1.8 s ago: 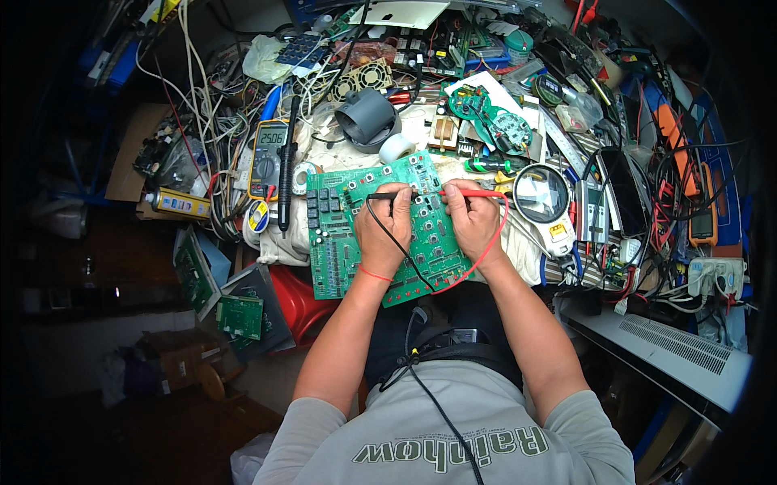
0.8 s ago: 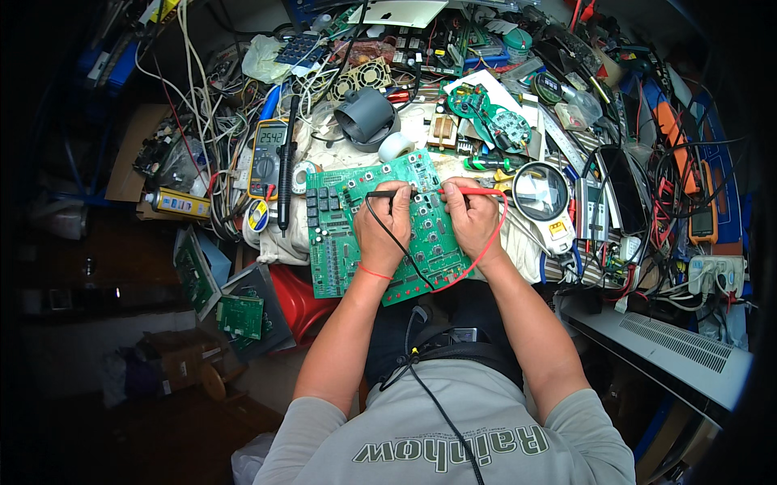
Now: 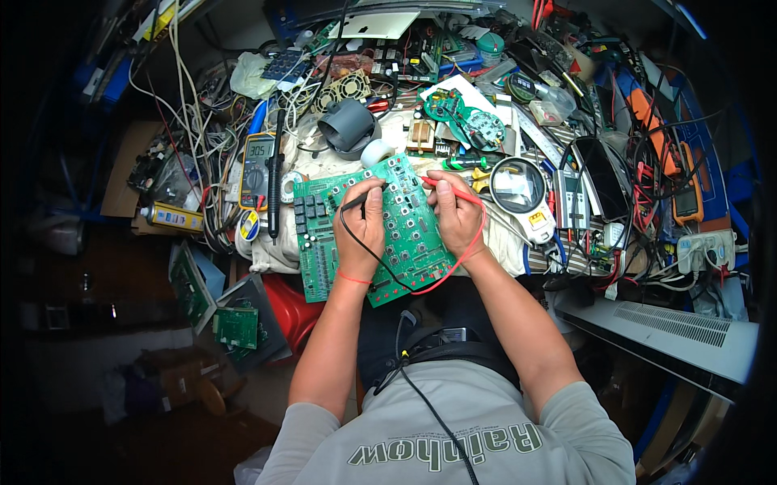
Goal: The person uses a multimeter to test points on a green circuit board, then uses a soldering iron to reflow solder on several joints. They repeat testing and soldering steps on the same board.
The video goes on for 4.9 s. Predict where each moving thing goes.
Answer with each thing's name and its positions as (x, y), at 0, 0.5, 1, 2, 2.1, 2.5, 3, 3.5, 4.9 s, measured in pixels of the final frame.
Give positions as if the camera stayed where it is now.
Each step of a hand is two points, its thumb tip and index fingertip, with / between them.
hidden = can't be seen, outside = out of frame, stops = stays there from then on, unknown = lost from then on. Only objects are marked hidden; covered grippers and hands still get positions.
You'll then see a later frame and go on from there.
red multimeter probe with lead: (452, 190) (441, 270) (536, 268) (433, 347) (436, 348) (413, 350) (415, 358) (412, 335) (380, 340)
black multimeter probe with lead: (359, 200) (413, 284) (528, 289) (422, 356) (424, 357) (421, 353) (416, 349) (412, 345) hidden
left hand: (375, 189)/(380, 183) (429, 268)/(428, 247) (449, 301)/(466, 300) (406, 361)/(400, 346) (413, 359)/(408, 345) (418, 353)/(403, 349) (419, 360)/(409, 358) (329, 345)/(325, 344) (345, 352)/(357, 344)
right hand: (436, 182)/(428, 177) (419, 295)/(405, 276) (512, 275)/(521, 258) (462, 349)/(465, 304) (453, 356)/(454, 314) (428, 351)/(425, 342) (437, 351)/(433, 344) (492, 305)/(489, 294) (399, 349)/(390, 314)

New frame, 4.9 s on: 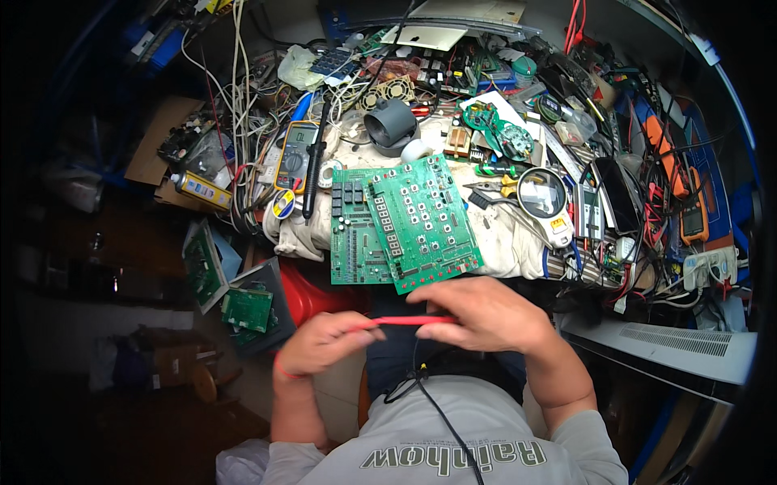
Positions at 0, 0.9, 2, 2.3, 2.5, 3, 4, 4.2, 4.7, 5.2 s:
red multimeter probe with lead: (407, 320) (332, 151) (338, 143) stops
soldering iron: hidden (585, 99) (623, 165) (633, 188) (641, 189) (589, 203) (484, 231) (482, 231) stops
metal tweezers: (522, 226) (522, 226) (522, 226) (525, 226) (527, 227) (377, 204) (421, 187) (423, 191) (426, 188) (433, 192)
left hand: (367, 333)/(379, 327) (314, 192)/(310, 171) (426, 205)/(427, 189) (516, 235)/(527, 221) (516, 238)/(524, 226) (398, 204)/(385, 188) (436, 193)/(432, 183) (436, 194)/(434, 184) stops
right hand: (425, 331)/(419, 297) (595, 111)/(597, 104) (647, 166)/(644, 148) (656, 187)/(660, 164) (667, 194)/(675, 186) (614, 212)/(619, 197) (490, 242)/(489, 228) (487, 242)/(486, 228) (481, 242)/(482, 228) (479, 245)/(482, 230)

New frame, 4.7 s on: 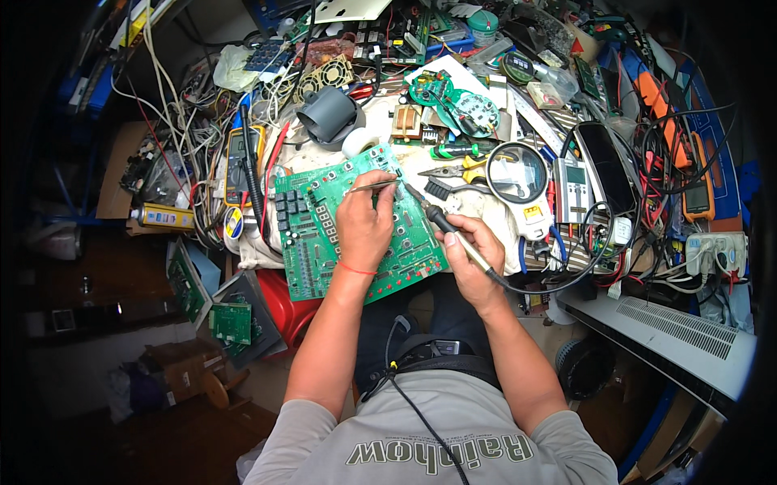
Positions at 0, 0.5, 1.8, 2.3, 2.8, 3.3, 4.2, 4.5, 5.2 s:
soldering iron: (442, 222) (440, 224) (438, 226) (460, 221) (466, 215) (462, 218) (402, 231) (455, 209) (432, 231)
metal tweezers: (373, 186) (380, 189) (376, 184) (218, 250) (261, 268) (297, 306) (292, 254) (278, 263) (398, 266)
thin piece of solder wire: hidden hidden hidden hidden hidden hidden (370, 254) (418, 230) (415, 249)
left hand: (391, 186)/(388, 176) (394, 188)/(389, 178) (390, 184)/(386, 178) (225, 241)/(227, 230) (269, 259)/(261, 257) (311, 297)/(311, 302) (317, 234)/(337, 227) (304, 246)/(328, 254) (402, 269)/(405, 254)
right hand: (446, 237)/(447, 219) (443, 241)/(446, 222) (441, 244)/(446, 225) (464, 236)/(465, 215) (474, 228)/(472, 209) (469, 230)/(467, 211) (394, 267)/(388, 248) (437, 234)/(437, 221) (422, 259)/(426, 249)

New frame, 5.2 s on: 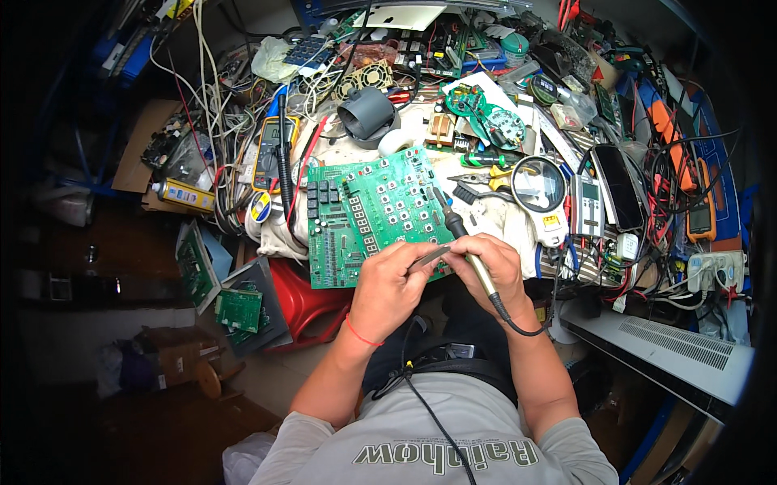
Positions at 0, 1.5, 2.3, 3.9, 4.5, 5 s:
soldering iron: (459, 230) (468, 221) hidden (467, 221) (471, 218) (476, 203)
metal tweezers: (426, 259) (385, 229) (385, 228) (389, 225) (383, 226) (382, 227)
thin piece of solder wire: (442, 246) (408, 206) stops
left hand: (427, 264)/(432, 250) (393, 217)/(390, 216) (393, 216)/(391, 216) (397, 214)/(393, 213) (390, 216)/(386, 214) (388, 218)/(385, 217)
right hand: (447, 257)/(454, 246) (476, 238)/(472, 216) unknown

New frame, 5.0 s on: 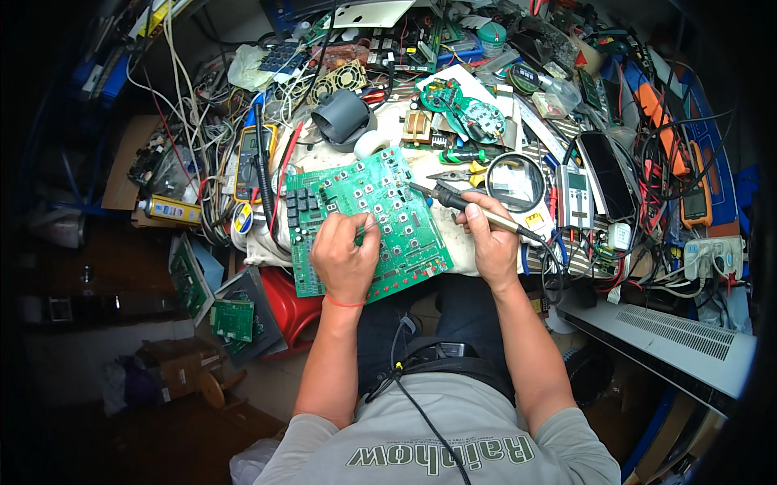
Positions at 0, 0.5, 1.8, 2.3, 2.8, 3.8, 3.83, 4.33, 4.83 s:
metal tweezers: (362, 232) hidden (365, 231) (367, 230) (358, 243) (362, 196) (365, 195) (377, 191) (382, 188)

